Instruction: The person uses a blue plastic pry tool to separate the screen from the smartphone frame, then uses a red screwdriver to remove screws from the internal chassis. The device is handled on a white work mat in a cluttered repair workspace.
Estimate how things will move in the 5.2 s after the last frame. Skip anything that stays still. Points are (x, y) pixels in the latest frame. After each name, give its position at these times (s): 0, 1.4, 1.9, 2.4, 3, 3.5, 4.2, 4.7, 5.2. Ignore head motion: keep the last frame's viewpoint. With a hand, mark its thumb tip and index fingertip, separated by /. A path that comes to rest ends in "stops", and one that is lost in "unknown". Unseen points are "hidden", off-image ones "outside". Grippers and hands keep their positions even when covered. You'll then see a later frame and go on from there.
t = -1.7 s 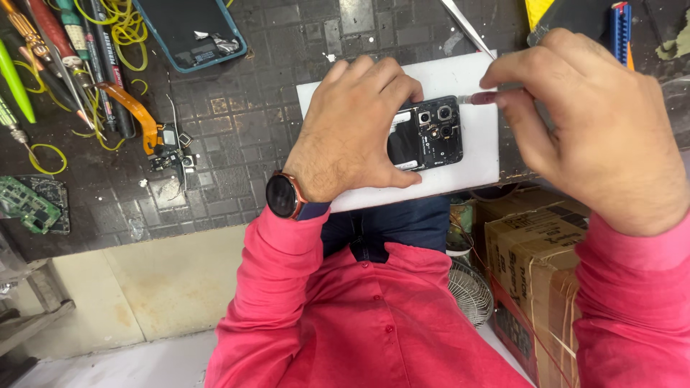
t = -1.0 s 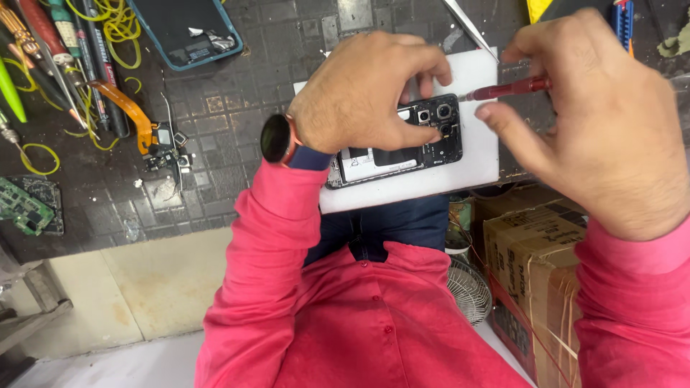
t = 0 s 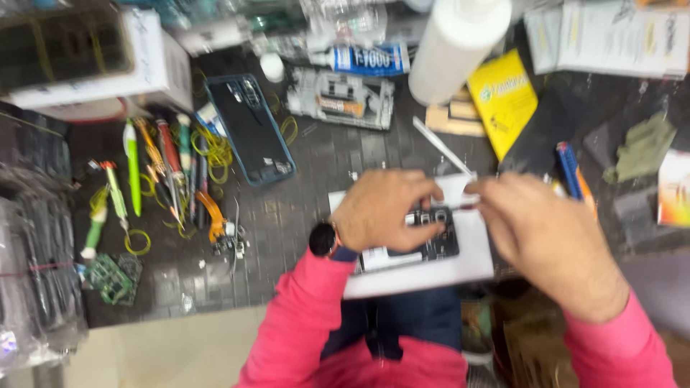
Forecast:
red precision screwdriver: (468, 206) (492, 171) (499, 142) (502, 145) (501, 149) (470, 158) (476, 153) (473, 142) (471, 148)
left hand: (439, 229)/(435, 204) (431, 190)/(430, 167) (399, 113)/(397, 106) (394, 106)/(392, 98) (421, 147)/(414, 120) (403, 222)/(424, 146) stops
right hand: (478, 209)/(475, 191) (491, 180)/(494, 161) (477, 147)/(534, 111) (479, 146)/(536, 120) (475, 151)/(531, 127) (451, 162)/(475, 136) (469, 155)/(479, 133) (458, 142)/(478, 108) (465, 149)/(479, 118)

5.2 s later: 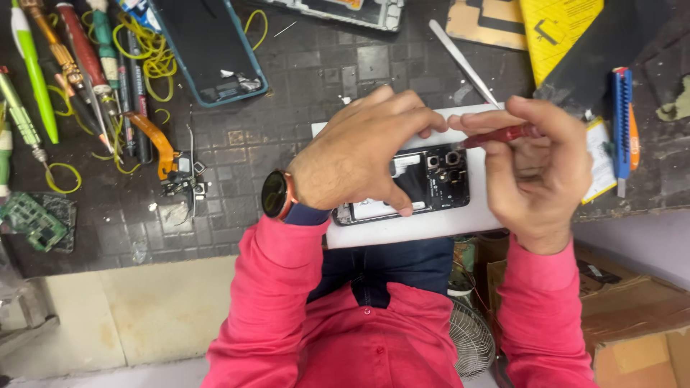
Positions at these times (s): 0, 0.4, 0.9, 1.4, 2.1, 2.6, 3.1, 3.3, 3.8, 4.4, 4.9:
red precision screwdriver: (499, 136) (495, 156) (498, 146) (497, 136) (473, 152) (481, 152) (498, 139) (479, 146) (470, 151) (502, 144) (519, 150)
right hand: (490, 135)/(516, 101) (471, 166)/(501, 156) (539, 162)/(507, 148) (530, 135)/(494, 134) (494, 146)/(482, 152) (476, 149)/(474, 146) (492, 146)/(496, 117) (485, 148)/(497, 116) (480, 154)/(487, 142) (466, 145)/(513, 111) (475, 148)/(548, 132)

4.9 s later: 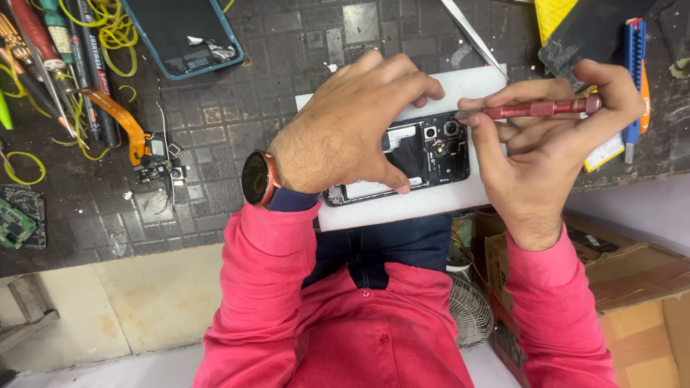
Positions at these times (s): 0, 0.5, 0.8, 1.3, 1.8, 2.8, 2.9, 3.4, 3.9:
red precision screwdriver: (530, 110) (511, 113) (502, 101) (483, 111) (484, 116) (503, 117) (507, 116) (512, 112) (527, 97)
left hand: (401, 188)/(437, 95) (401, 189)/(438, 96) (400, 189)/(438, 95) (400, 190)/(437, 96) (400, 190)/(436, 97) (400, 190)/(436, 98) (400, 191)/(437, 99) (400, 191)/(438, 100) (421, 179)/(438, 92)
right hand: (479, 110)/(567, 86) (473, 112)/(535, 88) (503, 99)/(512, 67) (498, 102)/(512, 100) (495, 123)/(503, 105) (495, 124)/(510, 92) (490, 116)/(508, 96) (489, 116)/(498, 91) (523, 107)/(555, 79)

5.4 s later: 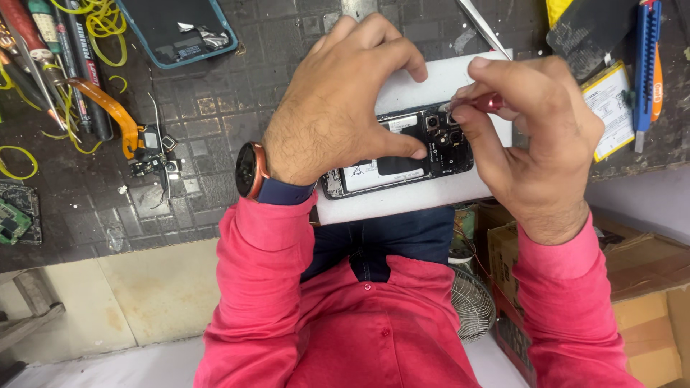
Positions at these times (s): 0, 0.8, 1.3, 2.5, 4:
red precision screwdriver: (487, 103) (479, 100) (498, 86) (488, 103) (495, 101)
left hand: (416, 152)/(416, 72) (408, 159)/(409, 82) stops
right hand: (463, 103)/(486, 69) (467, 104)/(480, 65) (487, 99)/(511, 71) (486, 108)/(479, 64) (490, 108)/(502, 80)

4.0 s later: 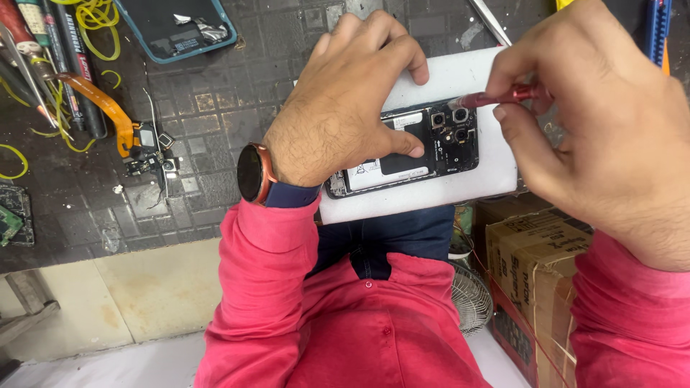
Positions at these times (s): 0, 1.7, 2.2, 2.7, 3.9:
red precision screwdriver: (505, 97) (523, 79) (512, 89) (471, 106) (485, 94)
right hand: (499, 103)/(513, 75) (508, 74)/(577, 50) (488, 86)/(551, 62) (458, 105)/(475, 90) (474, 97)/(499, 57)

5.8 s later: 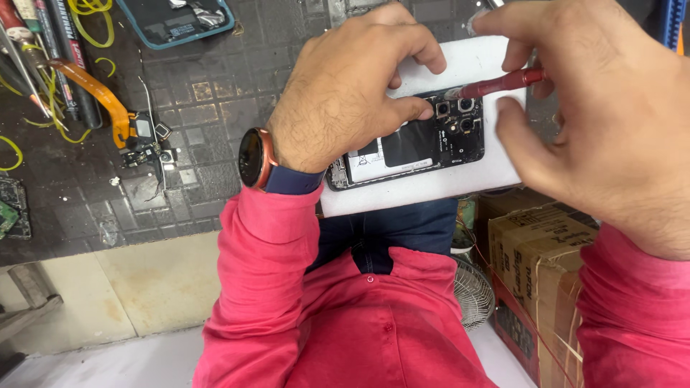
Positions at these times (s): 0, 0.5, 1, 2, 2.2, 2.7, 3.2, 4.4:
red precision screwdriver: (505, 83) (508, 87) (509, 94) (511, 78) (528, 76) (569, 42) (594, 79) (555, 142)
left hand: (428, 111)/(432, 66) (427, 109)/(436, 64) (425, 111)/(435, 65) (428, 113)/(436, 65) (431, 110)/(439, 66) (448, 70)/(439, 59) (408, 3)/(394, 4) (401, 63)/(395, 56)
right hand: (501, 92)/(494, 24) (500, 109)/(499, 33) (475, 118)/(517, 58) (499, 87)/(518, 58) (524, 84)/(550, 47) (582, 34)/(607, 31) (596, 69)/(666, 44) (521, 133)/(622, 123)

